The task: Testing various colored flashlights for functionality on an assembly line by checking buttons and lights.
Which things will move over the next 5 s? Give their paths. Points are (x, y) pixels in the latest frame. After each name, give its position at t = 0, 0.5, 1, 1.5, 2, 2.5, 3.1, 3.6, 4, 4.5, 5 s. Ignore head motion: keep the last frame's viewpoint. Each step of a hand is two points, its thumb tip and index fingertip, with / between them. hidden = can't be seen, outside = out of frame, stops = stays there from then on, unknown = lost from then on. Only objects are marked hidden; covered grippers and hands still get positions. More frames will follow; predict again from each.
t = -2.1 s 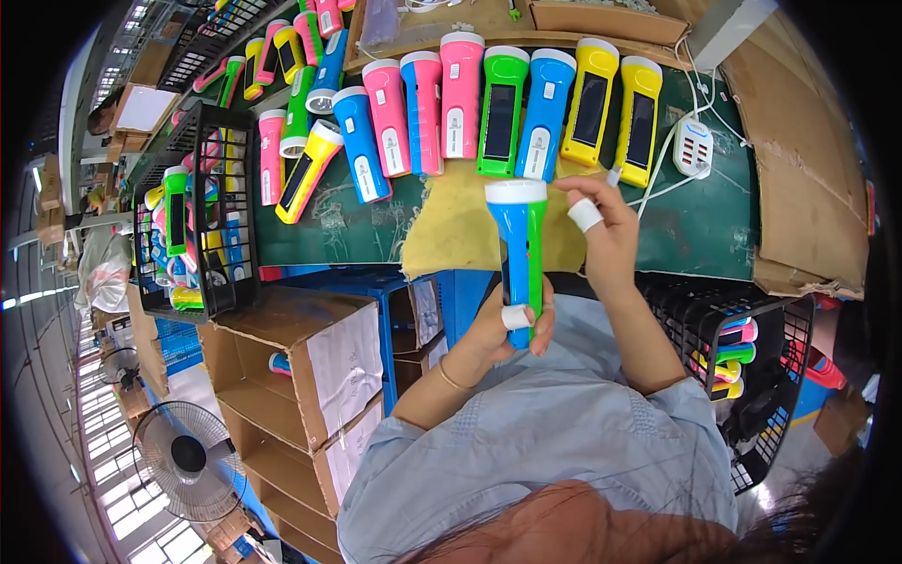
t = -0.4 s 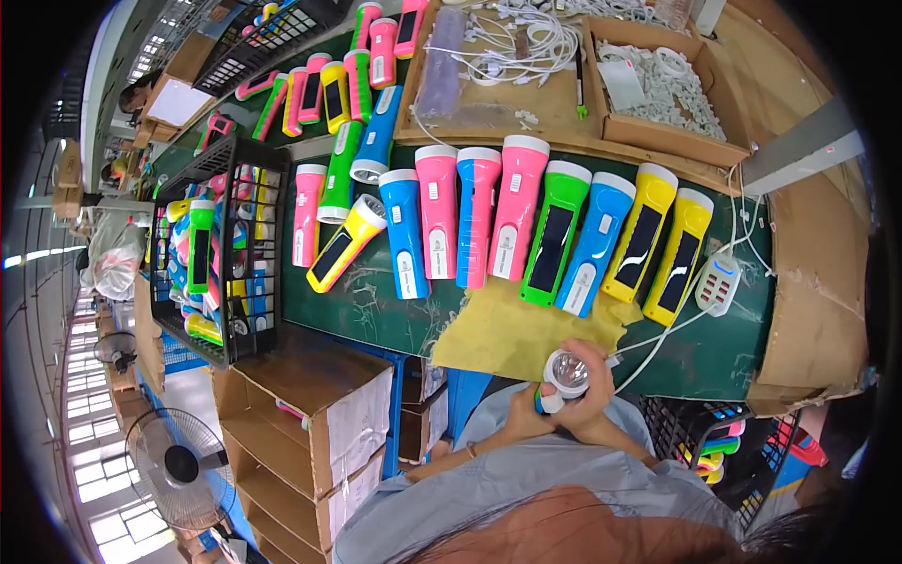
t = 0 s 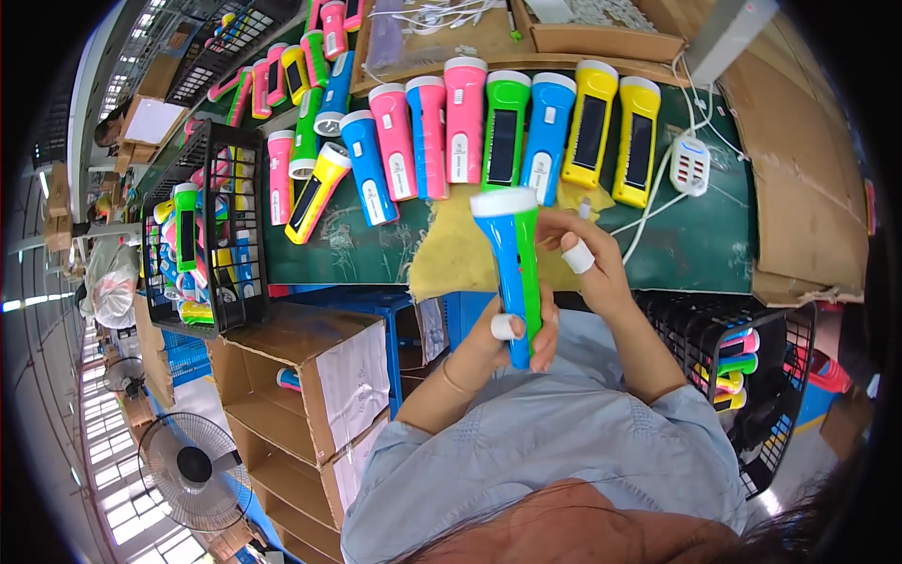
blue and green flashlight: (513, 275) (623, 223) (542, 236) (551, 262) (589, 199) (825, 208) stops
green and yellow flashlight: (295, 73) (295, 73) (295, 73) (295, 73) (295, 73) (294, 77) (666, 250) (582, 225) (582, 196) (498, 113) (551, 183)
white USB charging cable: (634, 237) (699, 236) (668, 260) (628, 280) (658, 212) (645, 232) (621, 270) (620, 269) (610, 282) (613, 280) (608, 293)
left hand: (521, 323)/(551, 313) (587, 297)/(601, 269) (557, 260)/(551, 195) (588, 262)/(591, 237) (622, 210)/(603, 167) (306, 92)/(289, 98) (565, 258)/(591, 259) (580, 188)/(586, 181) (580, 156)/(584, 143) (532, 88)/(486, 67) (526, 136)/(559, 136)
right hand: (561, 239)/(543, 218) (607, 249)/(620, 222) (570, 293)/(601, 244) (633, 234)/(628, 218) (592, 258)/(579, 232) (774, 205)/(769, 190) (639, 248)/(647, 219) (641, 252)/(640, 213) (637, 259)/(628, 250) (625, 223)/(621, 213) (589, 257)/(586, 240)

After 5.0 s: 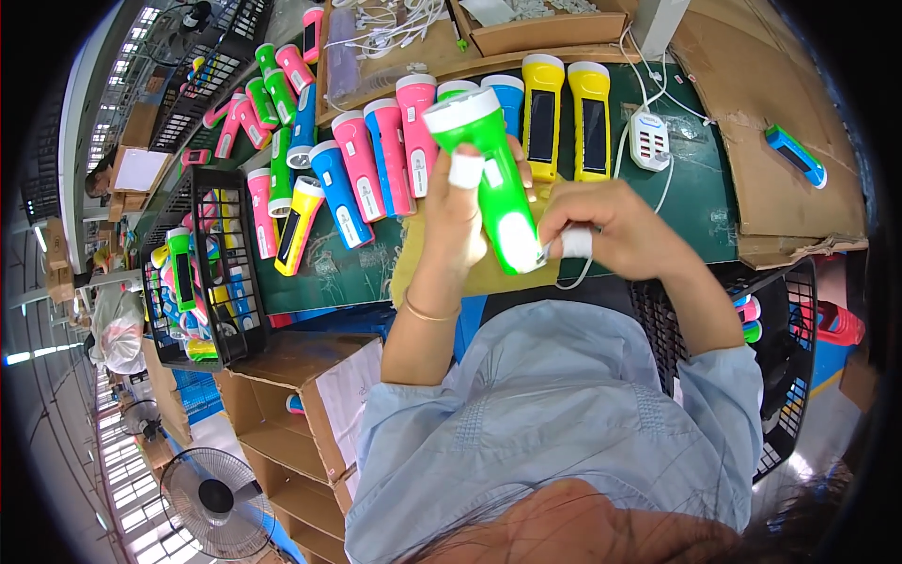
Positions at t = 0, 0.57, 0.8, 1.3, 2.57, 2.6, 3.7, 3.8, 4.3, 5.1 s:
green and yellow flashlight: (490, 180) (511, 216) (551, 259) (529, 227) (491, 184) (500, 188) (487, 198) (480, 189) (815, 98) (815, 98)
green and pink flashlight: (280, 96) (280, 96) (280, 96) (280, 96) (280, 96) (280, 96) (280, 96) (280, 96) (277, 95) (531, 256)
white USB charging cable: (578, 279) (636, 230) (643, 229) (585, 276) (585, 274) (577, 279) (578, 281) (574, 283) (619, 216) (613, 201)
left hand: (465, 139)/(505, 132) (464, 243)/(505, 172) (567, 289)/(534, 215) (549, 245)/(509, 181) (456, 152)/(491, 158) (456, 151)/(501, 158) (420, 182)/(473, 146) (432, 168)/(480, 138) (295, 111)/(277, 122) (564, 293)/(532, 204)
right hand: (553, 246)/(547, 230) (528, 291)/(542, 237) (554, 257)/(552, 207) (590, 237)/(590, 247) (593, 238)/(592, 228) (570, 255)/(573, 238) (538, 235)/(515, 218) (537, 241)/(514, 225) (726, 185)/(722, 167) (542, 260)/(532, 212)

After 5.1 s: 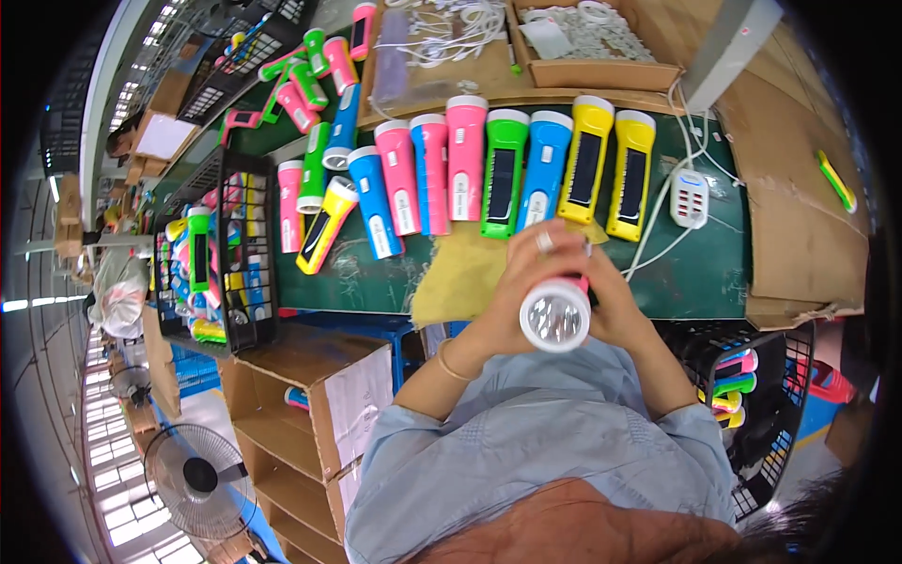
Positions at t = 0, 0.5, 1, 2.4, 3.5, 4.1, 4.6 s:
green and pink flashlight: (558, 303) (572, 303) (557, 204) (594, 280) (551, 260) (571, 281) (566, 276)
white USB charging cable: (637, 257) (601, 318) (606, 312) (645, 284) (612, 306) (605, 322) (601, 321)
left hand: (582, 339)/(566, 254) (570, 259)/(581, 234) (559, 170)/(524, 130) (454, 254)/(534, 205) (551, 269)/(549, 213) (571, 284)/(562, 229) (572, 268)/(568, 233)
right hand: (564, 303)/(563, 258) (618, 278)/(612, 267) (635, 264)/(631, 231) (542, 332)/(559, 286) (602, 226)/(598, 209) (575, 268)/(573, 258) (567, 253)/(592, 242)

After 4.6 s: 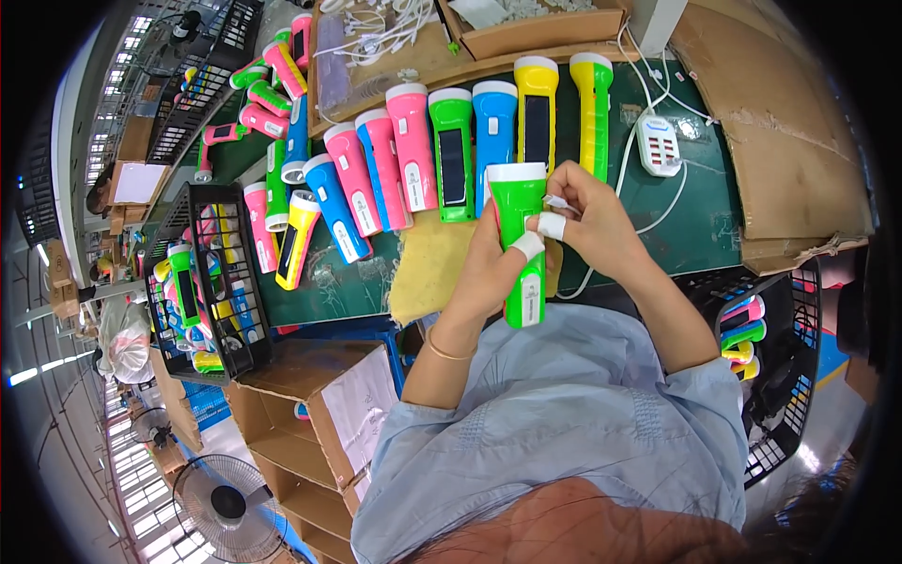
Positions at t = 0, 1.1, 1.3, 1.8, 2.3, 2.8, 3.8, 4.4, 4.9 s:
green and pink flashlight: (520, 243) (512, 215) (518, 216) (521, 213) (491, 208) (490, 212) (820, 128) stops
pink and yellow flashlight: (285, 69) (285, 69) (285, 69) (285, 69) (285, 69) (285, 69) (291, 35) (536, 196) (513, 233)
white USB charging cable: (581, 286) (587, 281) (583, 292) (574, 301) (586, 282) (625, 244) (605, 218) (616, 197) (582, 284)
left hand: (540, 235)/(532, 199) (551, 228)/(510, 174) (555, 239)/(513, 182) (552, 219)/(504, 174) (476, 177)/(500, 150) (444, 194)/(489, 145) (301, 53)/(285, 63) (549, 275)/(523, 216) (509, 192)/(534, 185)
right hand: (532, 220)/(558, 204) (578, 221)/(581, 233) (558, 225)/(559, 226) (557, 227)/(568, 222) (613, 229)/(589, 183) (543, 264)/(563, 237) (680, 169)/(679, 143) (539, 248)/(557, 189) (596, 245)/(587, 229)

